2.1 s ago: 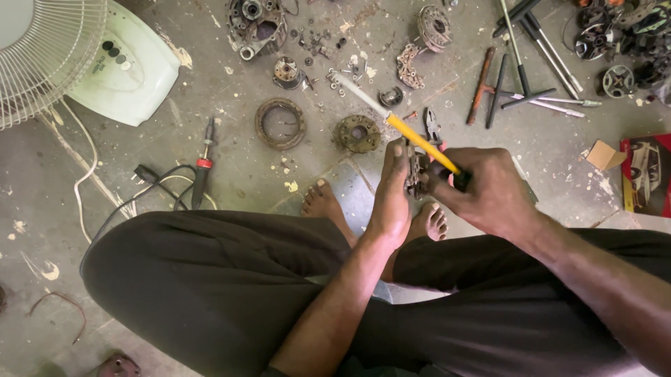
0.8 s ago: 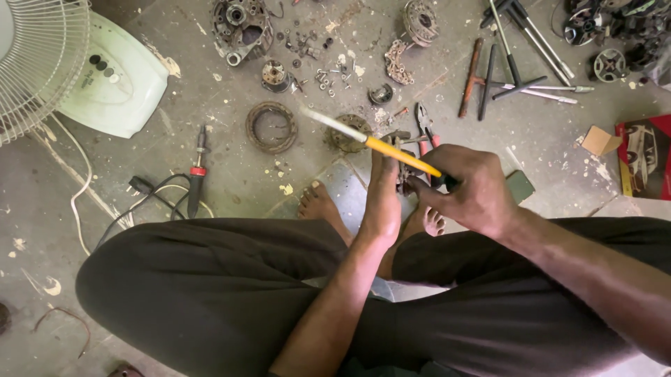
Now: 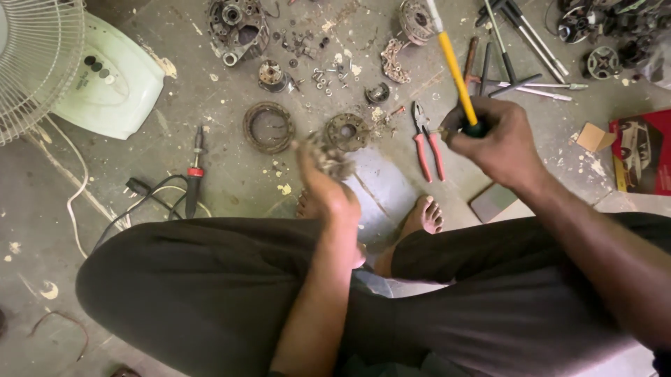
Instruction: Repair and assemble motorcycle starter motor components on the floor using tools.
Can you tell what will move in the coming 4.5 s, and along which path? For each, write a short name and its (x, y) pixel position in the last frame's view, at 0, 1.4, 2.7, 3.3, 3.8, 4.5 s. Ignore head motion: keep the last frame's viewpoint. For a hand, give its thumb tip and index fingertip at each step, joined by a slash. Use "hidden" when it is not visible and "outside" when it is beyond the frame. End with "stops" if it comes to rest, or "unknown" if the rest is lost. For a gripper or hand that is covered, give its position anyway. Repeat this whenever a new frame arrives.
yellow screwdriver with green handle: (457, 75) (475, 103) (441, 93) (461, 176) (481, 168) (471, 170)
metal rectifier plate assembly: (329, 159) (363, 136) (351, 131) (331, 143) (353, 143) (349, 144)
left hand: (305, 147)/(324, 135) (346, 134)/(355, 121) (320, 137)/(338, 120) (311, 138)/(312, 105) (331, 140)/(340, 104) (326, 145)/(337, 106)
right hand: (449, 138)/(447, 130) (484, 148)/(479, 139) (487, 154)/(481, 114) (532, 198)/(521, 186) (551, 178)/(532, 174) (541, 181)/(535, 190)

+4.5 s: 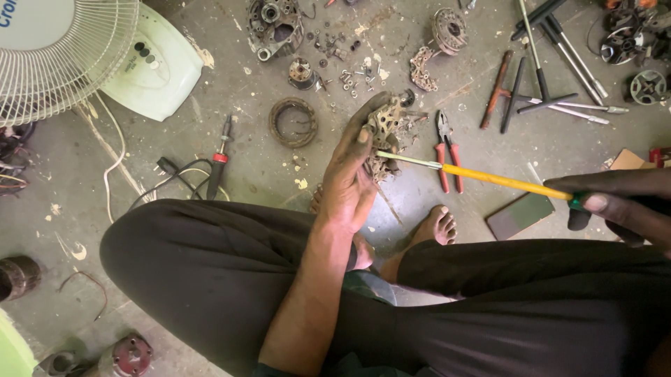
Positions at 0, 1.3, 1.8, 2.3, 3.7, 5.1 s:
yellow screwdriver with green handle: (505, 182) (450, 186) (468, 180) (479, 182) (488, 186) (492, 184)
metal rectifier plate assembly: (387, 138) (356, 136) (364, 138) (371, 143) (384, 148) (388, 147)
left hand: (365, 137)/(379, 101) (349, 131)/(355, 104) (357, 129)/(361, 103) (342, 125)/(367, 108) (362, 133)/(375, 121) (365, 131)/(376, 124)
right hand: (582, 201)/(574, 210) (511, 222)/(493, 198) (521, 207)/(523, 189) (544, 207)/(549, 188) (546, 209)/(552, 204) (549, 213)/(538, 195)

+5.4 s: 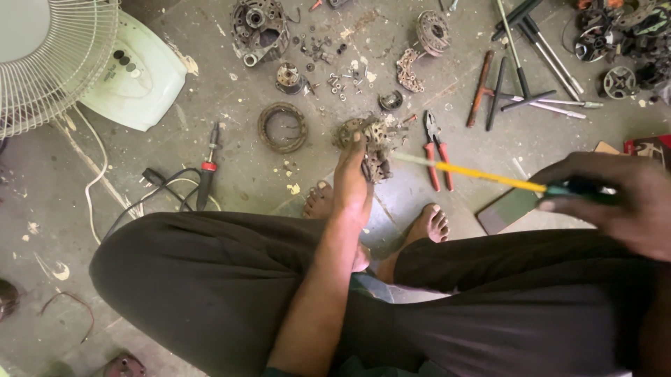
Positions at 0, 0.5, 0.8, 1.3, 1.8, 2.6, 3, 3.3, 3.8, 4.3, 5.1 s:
yellow screwdriver with green handle: (490, 177) (489, 163) (465, 162) (477, 158) (488, 147) (476, 155) (476, 148) (484, 152) (473, 183) (471, 193) (456, 187)
metal rectifier plate assembly: (379, 149) (442, 176) (447, 181) (448, 180) (450, 177) (451, 178) (451, 180) (460, 198) (463, 206) (470, 201) (450, 180)
left hand: (360, 138)/(365, 131) (428, 165)/(450, 149) (437, 170)/(459, 152) (441, 172)/(460, 152) (444, 173)/(457, 151) (445, 176)/(457, 152) (442, 177)/(456, 153) (436, 175)/(464, 164) (439, 179)/(464, 182) (451, 180)/(470, 150) (443, 177)/(447, 139)
right hand: (542, 206)/(540, 194) (469, 186)/(470, 181) (460, 190)/(471, 184) (464, 192)/(469, 183) (466, 195)/(472, 186) (467, 196)/(468, 191) (468, 197)/(468, 186) (473, 188)/(472, 168) (478, 197)/(477, 177) (485, 200)/(484, 183) (467, 203)/(468, 179)

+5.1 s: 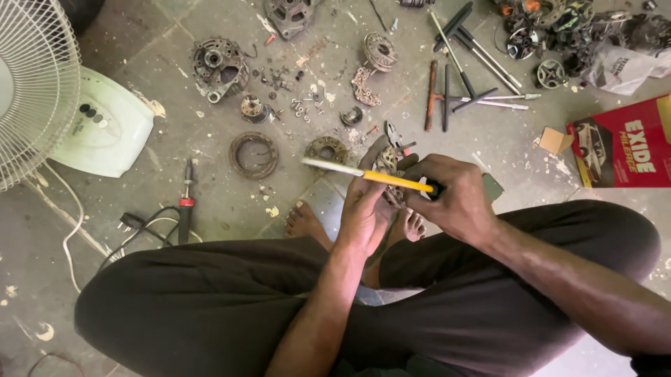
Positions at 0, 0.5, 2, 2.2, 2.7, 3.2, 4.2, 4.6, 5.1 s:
yellow screwdriver with green handle: (398, 181) (399, 165) (397, 155) (398, 150) (400, 145) (419, 132) (434, 109) (381, 138) (378, 86)
metal rectifier plate assembly: (392, 176) (394, 177) (392, 175) (391, 173) (389, 172) (392, 175) (328, 167) (332, 159) (360, 159)
left hand: (384, 174)/(385, 140) (384, 171)/(381, 139) (385, 170)/(384, 138) (384, 169)/(382, 138) (383, 172)/(379, 139) (385, 169)/(381, 137) (330, 156)/(313, 143) (326, 151)/(306, 135) (350, 158)/(344, 132)
right hand: (411, 194)/(406, 172) (412, 188)/(409, 170) (411, 180)/(413, 172) (408, 184)/(411, 171) (408, 182)/(410, 171) (421, 175)/(420, 167) (430, 156)/(423, 154) (384, 163)/(389, 165) (380, 127)/(376, 123)

